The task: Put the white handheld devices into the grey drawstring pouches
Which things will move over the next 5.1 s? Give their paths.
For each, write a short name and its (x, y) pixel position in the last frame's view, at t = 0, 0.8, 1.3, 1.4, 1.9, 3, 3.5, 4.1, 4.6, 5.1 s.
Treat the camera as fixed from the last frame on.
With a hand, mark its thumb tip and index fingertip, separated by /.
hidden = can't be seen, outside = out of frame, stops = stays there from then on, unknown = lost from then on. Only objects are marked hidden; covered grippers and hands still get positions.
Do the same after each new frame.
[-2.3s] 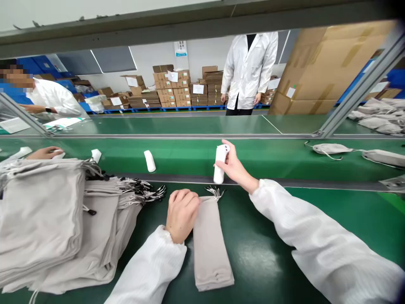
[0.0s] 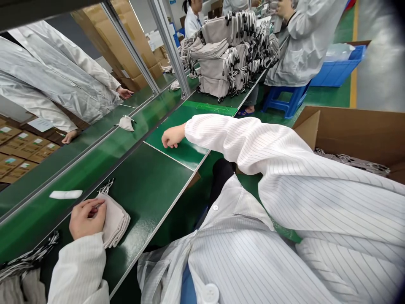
white handheld device: (66, 194) (66, 194) (66, 194) (66, 194) (66, 194) (22, 172) outside hidden hidden hidden
grey drawstring pouch: (114, 218) (114, 218) (114, 218) (114, 218) (114, 218) (114, 218) (110, 233) (89, 231) (97, 137) (134, 182)
left hand: (106, 202)/(103, 201) (106, 206)/(103, 204) (106, 208)/(104, 206) (106, 208)/(105, 206) (107, 208)/(106, 206) (93, 222)/(99, 216) (89, 219)/(96, 220) (39, 222)/(38, 231) (48, 197)/(32, 184) (62, 189)/(78, 192)
right hand: (171, 145)/(167, 148) (171, 151)/(166, 154) (170, 153)/(165, 155) (170, 153)/(166, 155) (170, 154)/(166, 155) (105, 167)/(99, 163) (65, 190)/(68, 169) (56, 198)/(73, 201) (41, 122)/(60, 124) (27, 144)/(64, 143)

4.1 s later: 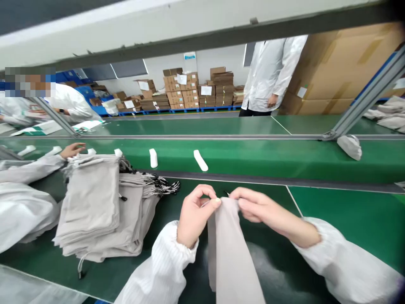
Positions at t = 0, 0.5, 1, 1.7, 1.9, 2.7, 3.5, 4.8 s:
white handheld device: (201, 160) (201, 160) (201, 160) (224, 157) (223, 159) hidden hidden hidden
white handheld device: (153, 158) (153, 158) (153, 158) (153, 158) (153, 158) (153, 158) (153, 158) (230, 172)
grey drawstring pouch: (234, 252) (296, 159) (295, 248) (294, 154) stops
grey drawstring pouch: hidden (227, 248) (227, 248) (223, 245) (224, 246) (230, 236) (234, 235) (317, 169)
grey drawstring pouch: hidden hidden hidden hidden hidden (254, 265) (254, 265) (233, 234)
left hand: (216, 196)/(209, 199) (231, 181)/(234, 164) (248, 191)/(250, 202) (212, 206)/(213, 212) (211, 207)/(214, 214) (200, 188)/(194, 190) (228, 180)/(226, 175) (220, 204)/(217, 208)
right hand: (242, 196)/(242, 205) (325, 140)/(324, 147) (331, 173)/(333, 183) (228, 162)/(229, 149) (230, 163)/(226, 151) (258, 193)/(258, 196) (247, 184)/(248, 190) (224, 171)/(238, 144)

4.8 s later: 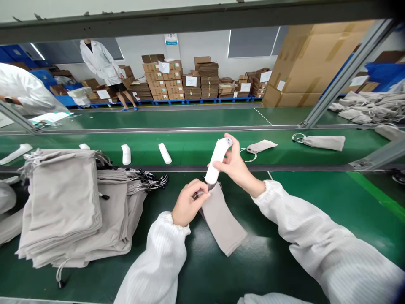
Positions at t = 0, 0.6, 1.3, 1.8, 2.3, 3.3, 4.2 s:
white handheld device: (165, 153) (165, 153) (177, 154) (201, 180) hidden hidden hidden
white handheld device: (126, 154) (126, 154) (126, 154) (126, 154) (126, 154) (185, 153) hidden
grey drawstring pouch: (223, 220) (239, 182) (248, 146) stops
grey drawstring pouch: hidden (209, 235) (205, 230) (212, 229) (244, 176) (254, 147) hidden
grey drawstring pouch: hidden hidden hidden hidden (221, 218) (204, 232) (242, 162)
left hand: (209, 193)/(206, 197) (198, 189)/(197, 184) (191, 202)/(194, 207) (203, 195)/(200, 196) (195, 194)/(193, 191) (191, 198)/(194, 201) (198, 187)/(197, 183)
right hand: (211, 161)/(224, 134) (268, 149)/(273, 149) (185, 156)/(178, 147) (205, 177)/(201, 170) (259, 134)/(264, 132) (188, 155)/(192, 132) (230, 123)/(231, 115)

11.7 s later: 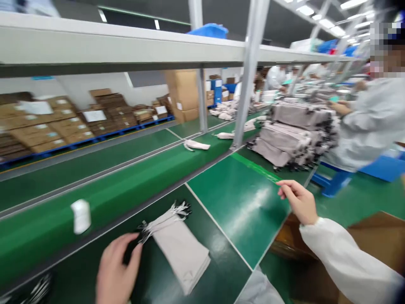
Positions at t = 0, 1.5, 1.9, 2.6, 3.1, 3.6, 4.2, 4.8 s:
white handheld device: (81, 216) (81, 216) (103, 206) outside hidden hidden hidden hidden
white handheld device: hidden outside outside outside outside outside (10, 261) hidden
grey drawstring pouch: (180, 249) (180, 249) (180, 249) (152, 298) (126, 264) (16, 251) stops
right hand: (281, 186)/(276, 185) (115, 232)/(121, 234) (120, 203)/(113, 196) (80, 267)/(77, 255) (97, 229)/(110, 224) (67, 232)/(58, 217) (68, 239)/(69, 196) (104, 246)/(113, 243)

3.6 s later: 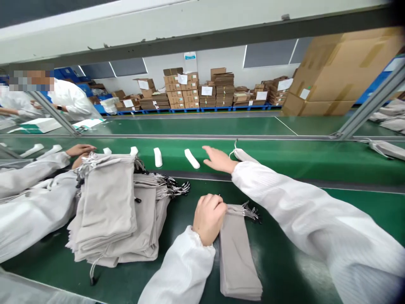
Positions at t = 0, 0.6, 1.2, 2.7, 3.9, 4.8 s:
white handheld device: (192, 158) (221, 159) hidden hidden hidden hidden
white handheld device: (158, 157) (158, 157) (158, 157) (247, 191) hidden hidden
white handheld device: (134, 151) (134, 151) (134, 151) (134, 151) (134, 151) (221, 152)
grey drawstring pouch: (239, 252) (238, 247) (263, 236) (262, 160) stops
grey drawstring pouch: hidden hidden (245, 272) (238, 261) (265, 181) (257, 151)
grey drawstring pouch: hidden hidden hidden hidden (240, 257) (242, 245)
left hand: (223, 207)/(225, 213) (225, 208)/(220, 212) (218, 198)/(211, 197) (234, 214)/(229, 216) (223, 211)/(228, 205) (224, 207)/(220, 213)
right hand: (206, 159)/(203, 147) (214, 165)/(222, 138) (283, 190)/(288, 194) (242, 180)/(252, 157) (268, 138)/(268, 136) (214, 159)/(219, 136)

